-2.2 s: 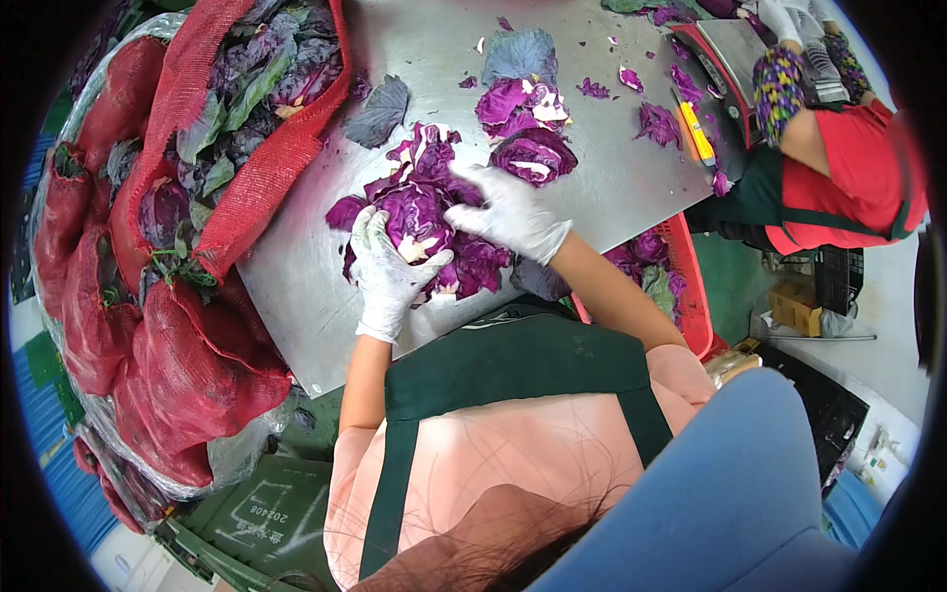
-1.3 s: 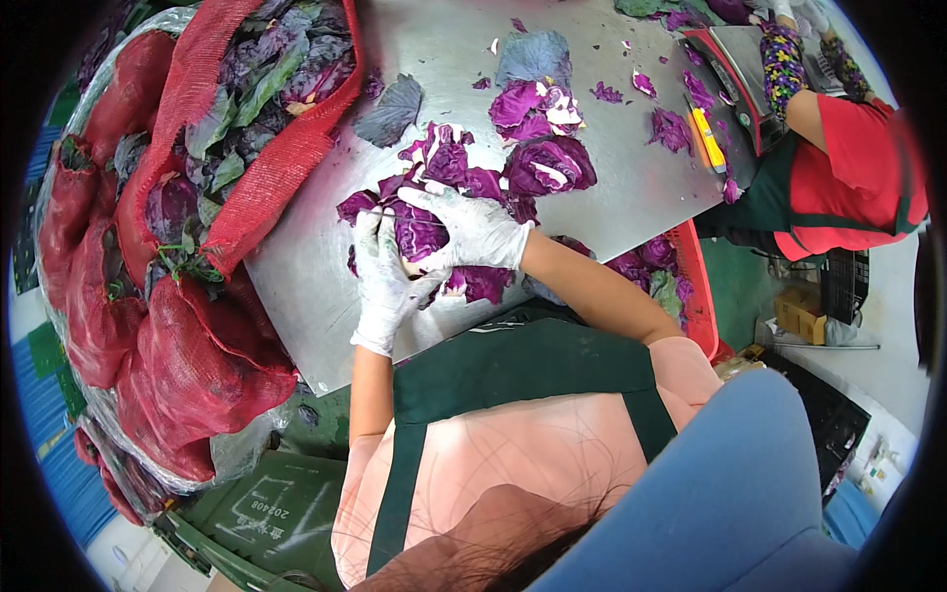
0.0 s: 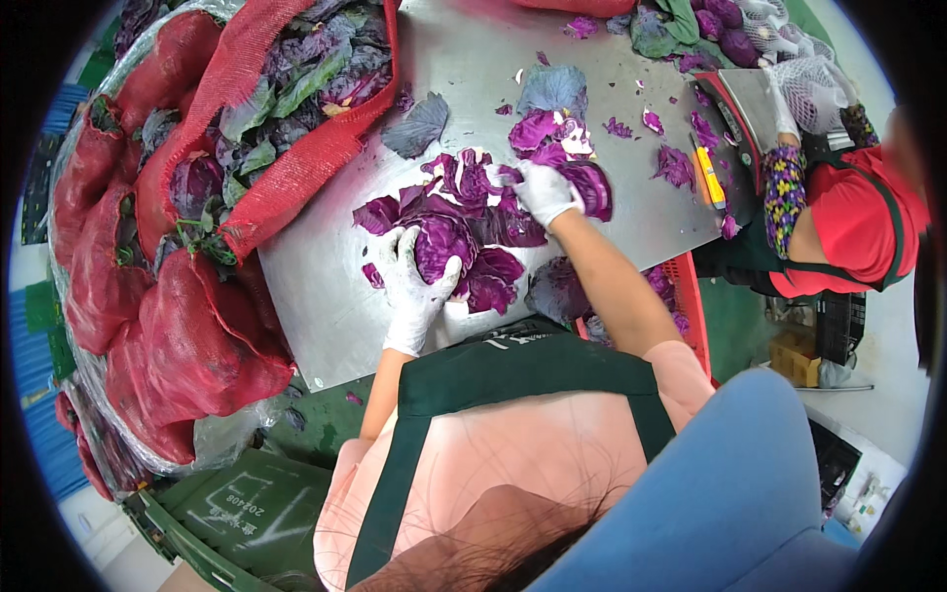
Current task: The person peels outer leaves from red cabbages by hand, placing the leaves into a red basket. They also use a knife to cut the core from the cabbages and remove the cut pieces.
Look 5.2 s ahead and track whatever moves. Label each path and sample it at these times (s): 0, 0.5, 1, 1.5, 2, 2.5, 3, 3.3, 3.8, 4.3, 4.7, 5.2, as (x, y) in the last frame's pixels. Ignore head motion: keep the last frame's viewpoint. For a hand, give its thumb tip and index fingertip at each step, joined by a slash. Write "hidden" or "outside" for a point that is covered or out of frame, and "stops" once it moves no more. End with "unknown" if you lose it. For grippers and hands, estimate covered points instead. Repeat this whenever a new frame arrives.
bright purple cabbage: (441, 247) (443, 258) (440, 262) (436, 263) (425, 277) (431, 271) (381, 265) (388, 258) (392, 263) (378, 268) (372, 267) (377, 261)
curved knife: hidden hidden hidden hidden hidden hidden hidden (423, 190) (412, 214) (434, 182) (431, 184) (427, 187)
left hand: (458, 259)/(419, 223) (457, 273)/(416, 232) (461, 282)/(418, 247) (468, 279)/(426, 250) (454, 292)/(402, 265) (445, 289)/(406, 243) (391, 275)/(353, 253) (378, 257)/(357, 239) (386, 269)/(369, 248) (364, 269)/(355, 255) (357, 265)/(358, 260) (356, 260)/(353, 261)
right hand: (501, 182)/(511, 170) (443, 257)/(430, 220) (436, 225)/(440, 187) (429, 216)/(444, 212) (427, 236)/(439, 213) (473, 208)/(466, 198) (388, 275)/(385, 227) (430, 219)/(412, 216) (405, 257)/(406, 222) (437, 206)/(446, 208) (373, 296)/(377, 229) (442, 232)/(419, 218)

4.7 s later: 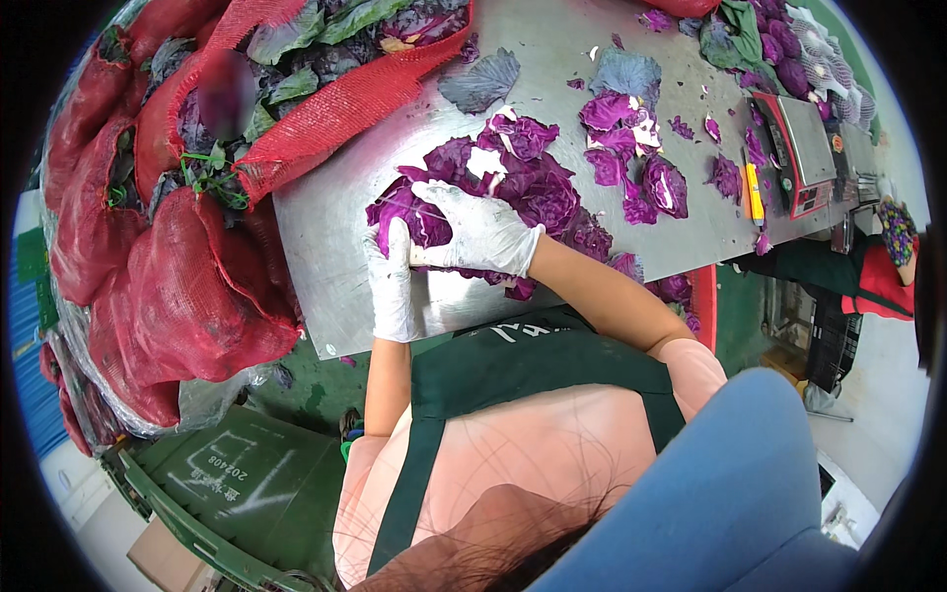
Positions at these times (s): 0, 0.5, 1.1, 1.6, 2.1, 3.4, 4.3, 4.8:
bright purple cabbage: (416, 226) (416, 221) (400, 268) (407, 284) (366, 266) (449, 206) (487, 211) (493, 162)
curved knife: (489, 145) (488, 148) (452, 168) (425, 184) (433, 163) (579, 141) (543, 146) (605, 141)
left hand: (398, 221)/(395, 215) (396, 216)/(387, 216) (411, 280)/(366, 237) (424, 296)/(372, 251) (315, 274)/(350, 228) (454, 220)/(462, 175) (422, 206)/(446, 144) (427, 149)/(461, 128)
right hand: (418, 260)/(428, 184) (499, 199)/(472, 179) (481, 194)/(466, 163) (436, 207)/(440, 201) (435, 218)/(414, 167) (558, 209)/(555, 173) (518, 220)/(515, 190) (581, 203)/(584, 146)

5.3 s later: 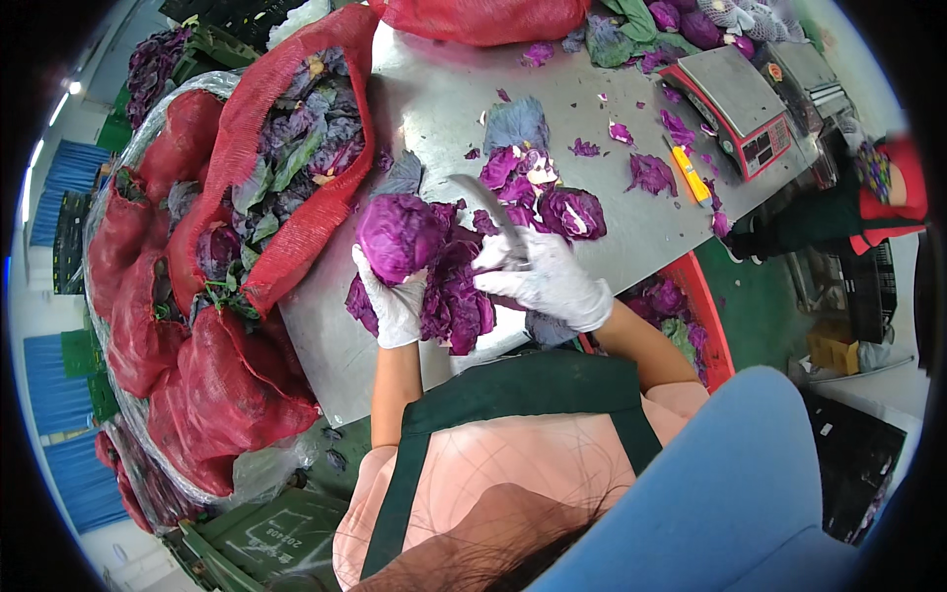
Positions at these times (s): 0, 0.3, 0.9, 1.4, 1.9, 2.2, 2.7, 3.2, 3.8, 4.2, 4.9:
bright purple cabbage: (397, 235) (415, 230) (595, 102) (622, 45) stops
curved knife: (497, 216) (503, 180) (564, 157) (594, 147) (486, 220) (376, 208) (356, 269) (512, 235) (545, 233) (521, 268) (606, 260)
pile of purple cabbage leaves: (447, 289) (447, 289) (440, 281) (417, 283) (416, 272) (373, 285) (384, 305) (395, 289) stops
bunch of gray and purple leaves: hidden hidden hidden hidden hidden (397, 323) (330, 372) (343, 388) (307, 314) (324, 374) (330, 358)
left hand: (352, 250)/(383, 222) (367, 244)/(403, 211) (484, 261)/(459, 215) (486, 302)/(434, 250) (470, 291)/(453, 259) (383, 300)/(362, 265) (326, 385)/(287, 365) (362, 383)/(336, 373) (304, 298)/(288, 296) (324, 362)/(307, 356) (333, 355)/(311, 351)
right hand: (479, 284)/(483, 268) (488, 242)/(488, 184) (633, 108)/(613, 122) (566, 174)/(561, 165) (481, 251)/(479, 243) (370, 256)/(370, 226) (366, 308)/(363, 287) (502, 275)/(499, 259) (541, 277)/(533, 256) (519, 304)/(514, 286) (595, 297)/(592, 270)

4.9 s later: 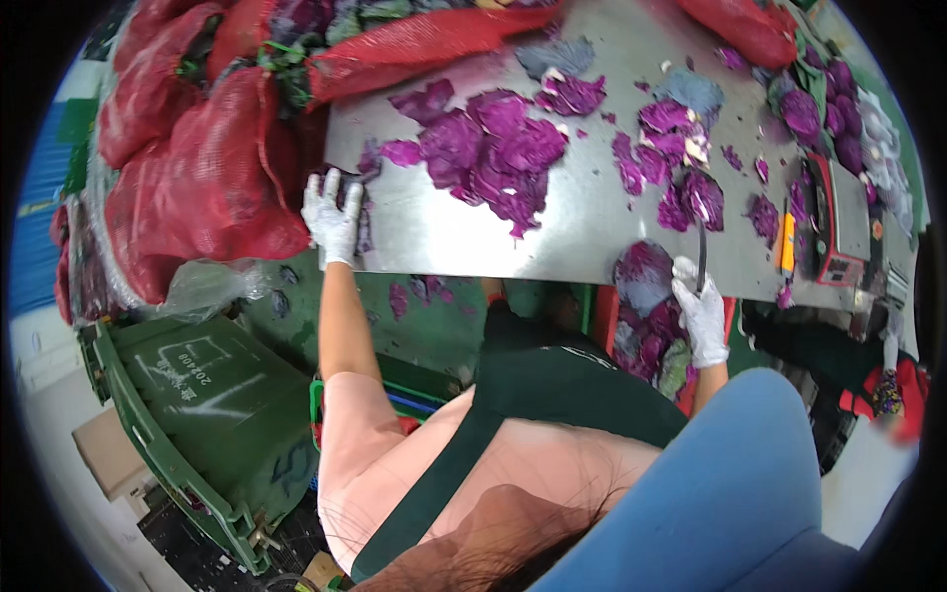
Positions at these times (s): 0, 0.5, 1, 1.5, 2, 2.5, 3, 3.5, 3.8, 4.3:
curved knife: (701, 259) (643, 237) (687, 211) (722, 190) (732, 231) (739, 275) (706, 159) (651, 55) (695, 159) hidden
pile of purple cabbage leaves: (493, 151) (628, 158) (638, 171) (638, 171) (653, 157) (719, 323) (719, 362) stops
blue-gray cabbage leaf: (553, 56) (553, 56) (553, 56) (553, 56) (553, 56) (553, 56) (557, 56) (585, 47) (675, 136) hidden
cabbage offcut with blue-gray leaf: (681, 114) (681, 114) (681, 114) (681, 114) (681, 114) (681, 114) (681, 114) (665, 77) (709, 172) hidden
bunch of gray and purple leaves: (355, 189) (569, 213) (429, 129) (441, 196) (589, 161) hidden hidden hidden hidden hidden
left hand: (362, 188)/(337, 172) (575, 187)/(576, 155) (431, 119)/(438, 92) (450, 188)/(444, 166) (612, 144)/(597, 110) (698, 335)/(716, 293) (610, 99)/(583, 68) (617, 109)/(598, 55) (667, 211)/(682, 165) (712, 314)/(721, 292)
right hand: (673, 283)/(682, 258) (640, 242)/(649, 224) (735, 193)/(750, 183) (706, 190)/(731, 177) (686, 139)/(694, 117) (730, 299)/(744, 268) (731, 372)/(748, 362) (653, 75)/(661, 64) (701, 185)/(700, 159) (717, 356)/(722, 345)

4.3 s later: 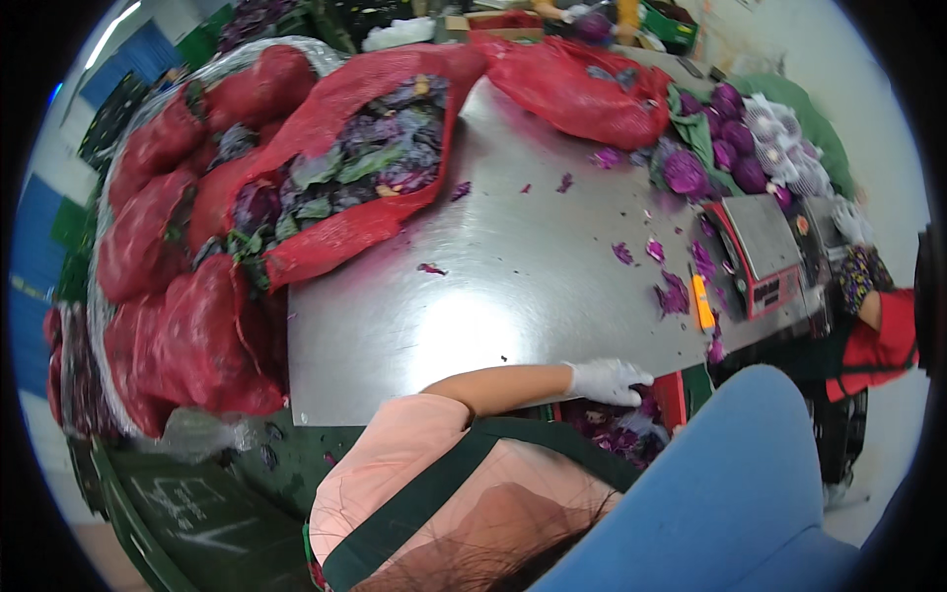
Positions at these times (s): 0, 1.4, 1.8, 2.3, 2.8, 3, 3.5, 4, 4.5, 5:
curved knife: hidden (541, 228) (565, 250) (593, 277) (580, 312) (582, 320) (586, 340) (589, 359) (584, 331) hidden
dark purple cabbage: hidden (462, 227) (513, 248) (542, 282) (544, 314) (549, 319) (560, 327) (567, 330) (561, 312) (529, 281)
large green cabbage leaf: hidden (502, 281) (542, 262) stops
left hand: (634, 399)/(644, 375) (427, 245)/(419, 227) (506, 279)/(501, 219) (535, 283)/(521, 243) (539, 346)/(534, 268) (549, 335)/(539, 271) (564, 345)/(563, 289) (577, 343)/(571, 296) (580, 305)/(557, 262) (527, 229)/(525, 238)
right hand: (675, 428)/(678, 416) (526, 240)/(524, 253) (620, 284)/(629, 283) (575, 285)/(570, 276) (584, 336)/(591, 309) (568, 349)/(574, 338) (575, 355)/(576, 354) (593, 368)/(596, 367) (590, 339)/(593, 333) (572, 302)/(571, 302)

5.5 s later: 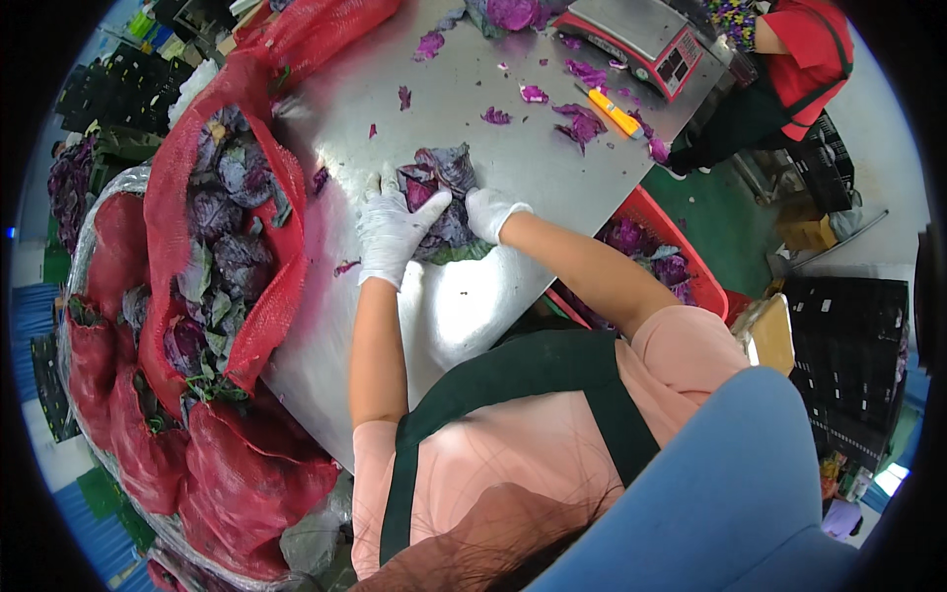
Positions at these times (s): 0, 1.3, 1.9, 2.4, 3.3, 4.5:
dark purple cabbage: (414, 204) (378, 272) (385, 264) (372, 264) (368, 253) (381, 230)
large green cabbage leaf: (451, 241) (449, 230) (450, 219) (450, 219) (445, 218) (479, 239)
left hand: (442, 195)/(382, 166) (375, 297)/(337, 248) (387, 278)/(333, 244) (360, 263)/(333, 235) (339, 253)/(321, 232) (375, 216)/(333, 217)
right hand: (477, 212)/(477, 211) (458, 212)/(455, 207) (474, 251)/(467, 241) (510, 228)/(496, 220) (439, 247)/(436, 235) (400, 188)/(406, 184)

